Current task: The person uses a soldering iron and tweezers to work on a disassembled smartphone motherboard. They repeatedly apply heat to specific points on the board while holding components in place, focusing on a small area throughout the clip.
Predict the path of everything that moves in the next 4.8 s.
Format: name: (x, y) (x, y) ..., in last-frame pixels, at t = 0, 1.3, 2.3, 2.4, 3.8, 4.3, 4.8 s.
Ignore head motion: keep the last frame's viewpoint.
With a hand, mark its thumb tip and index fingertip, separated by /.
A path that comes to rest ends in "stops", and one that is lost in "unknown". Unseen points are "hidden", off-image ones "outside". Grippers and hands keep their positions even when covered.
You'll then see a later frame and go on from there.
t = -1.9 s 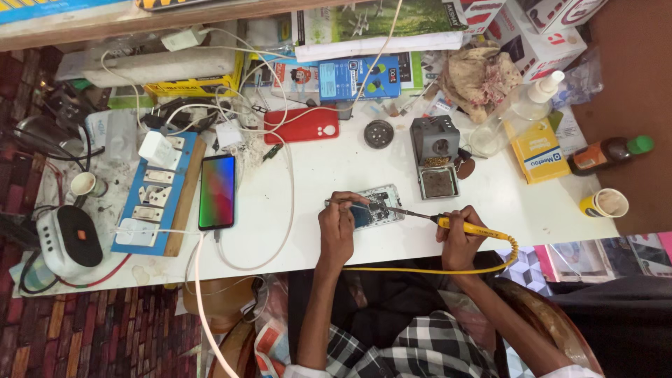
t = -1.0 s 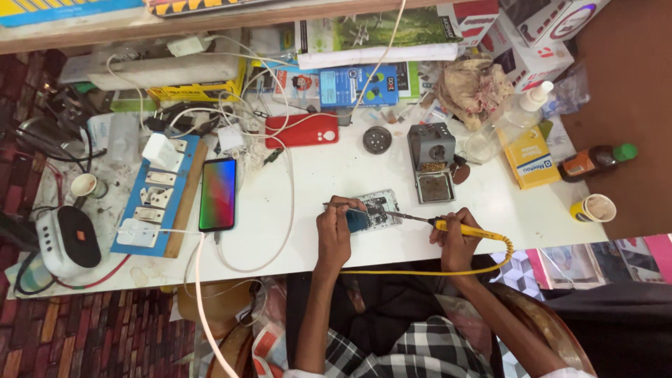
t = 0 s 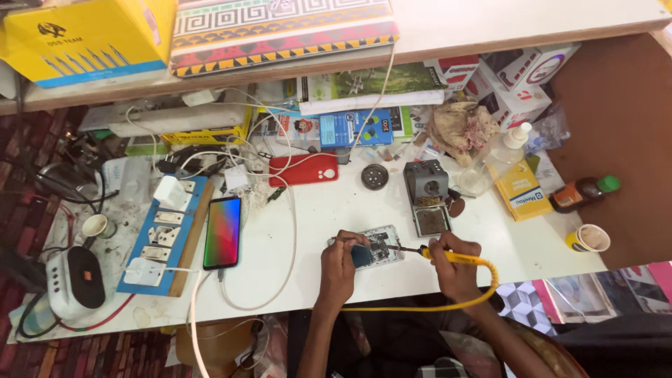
yellow soldering iron: (427, 252) (424, 243) (424, 245) (424, 246) (450, 254) (445, 256) (444, 256)
left hand: (348, 238)/(362, 239) (343, 236)/(357, 224) (349, 245)/(365, 241) (350, 244)/(365, 245) (346, 239)/(361, 242) stops
right hand: (431, 243)/(433, 254) (413, 230)/(421, 239) (420, 232)/(428, 246) (423, 232)/(429, 246) (460, 243)/(458, 262) (453, 244)/(449, 259) (452, 246)/(450, 261)

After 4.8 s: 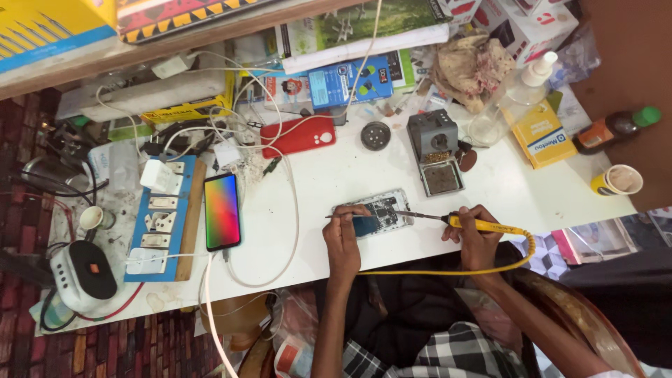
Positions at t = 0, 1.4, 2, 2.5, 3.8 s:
right hand: (463, 209)/(462, 225) (460, 219)/(467, 235) stops

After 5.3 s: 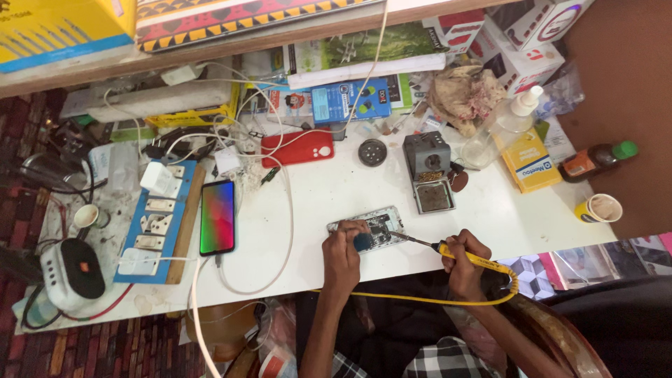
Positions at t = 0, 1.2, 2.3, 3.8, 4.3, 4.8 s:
yellow soldering iron: (445, 250) (445, 255) (440, 251) (433, 244) (446, 238) (445, 245)
right hand: (450, 238)/(458, 255) (452, 244)/(459, 262) (448, 240)/(453, 258) (433, 229)/(447, 249) (439, 240)/(441, 231) (451, 231)/(446, 243)

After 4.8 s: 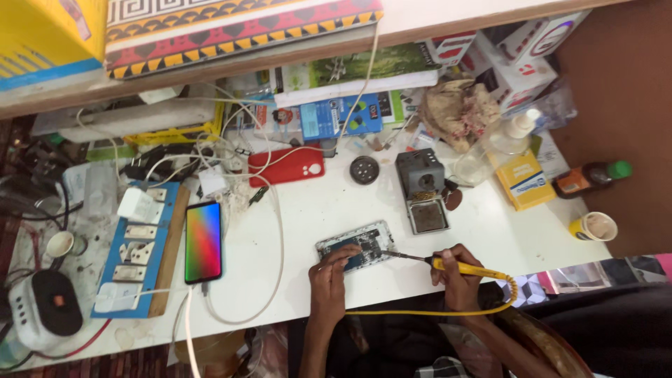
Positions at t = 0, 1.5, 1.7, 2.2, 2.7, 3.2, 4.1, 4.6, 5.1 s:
yellow soldering iron: (439, 264) (434, 254) (433, 254) (431, 253) (440, 246) (437, 252) (428, 250) (432, 255) (430, 257)
thin metal tweezers: (338, 258) (310, 240) hidden hidden hidden (322, 244) (324, 244) (330, 247) (339, 251)
disassembled smartphone with exposed motherboard: (356, 247) (357, 253) (358, 250) (365, 261) stops
left hand: (341, 258)/(357, 253) (318, 243)/(326, 240) (336, 256)/(317, 248) (348, 271)/(324, 257) (345, 270)/(327, 261) (316, 236)/(327, 226) (320, 241)/(333, 234) (327, 242)/(340, 240) (338, 248)/(355, 247)
right hand: (445, 249)/(439, 261) (438, 240)/(449, 256) (431, 250)/(438, 257) (434, 246)/(439, 257) (445, 238)/(451, 253) (439, 239)/(445, 254) (432, 240)/(443, 253) (435, 243)/(447, 258) (433, 247)/(445, 262)

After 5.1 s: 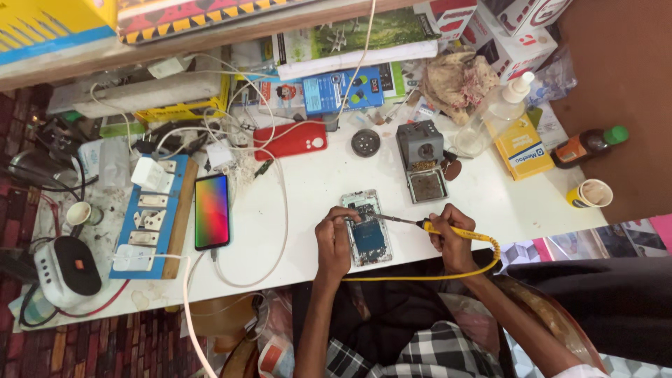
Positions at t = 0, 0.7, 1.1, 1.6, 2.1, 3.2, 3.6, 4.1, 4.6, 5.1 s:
yellow soldering iron: (429, 226) (430, 224) (432, 225) (433, 228) (435, 229) (438, 210) (439, 215) stops
left hand: (340, 215)/(356, 215) (335, 218)/(358, 224) (343, 217)/(357, 222) (340, 221)/(356, 222) (343, 219)/(358, 224) (338, 220)/(359, 221) (333, 213)/(354, 225) (348, 217)/(364, 225) (333, 218)/(363, 217) (334, 207)/(334, 193)
right hand: (433, 215)/(444, 229) (433, 215)/(445, 229) (434, 216)/(446, 229) (437, 216)/(449, 230) (437, 217)/(449, 232) (454, 200)/(443, 209) (453, 202)/(445, 214) (448, 202)/(446, 219) stops

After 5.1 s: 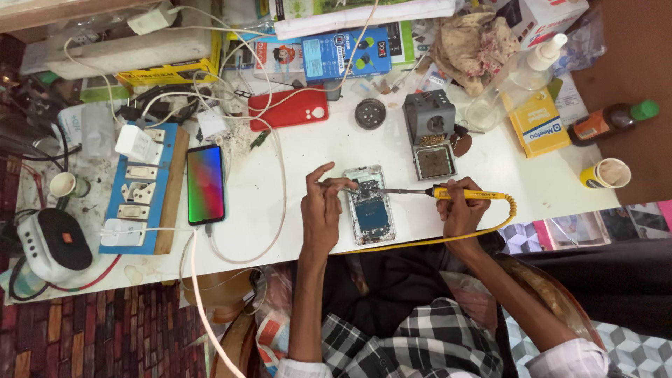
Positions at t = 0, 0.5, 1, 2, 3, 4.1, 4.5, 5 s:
thin metal tweezers: (338, 189) (340, 199) (338, 203) stops
left hand: (333, 181)/(333, 165) (334, 198)/(352, 198) (334, 196)/(350, 200) (330, 196)/(349, 199) stops

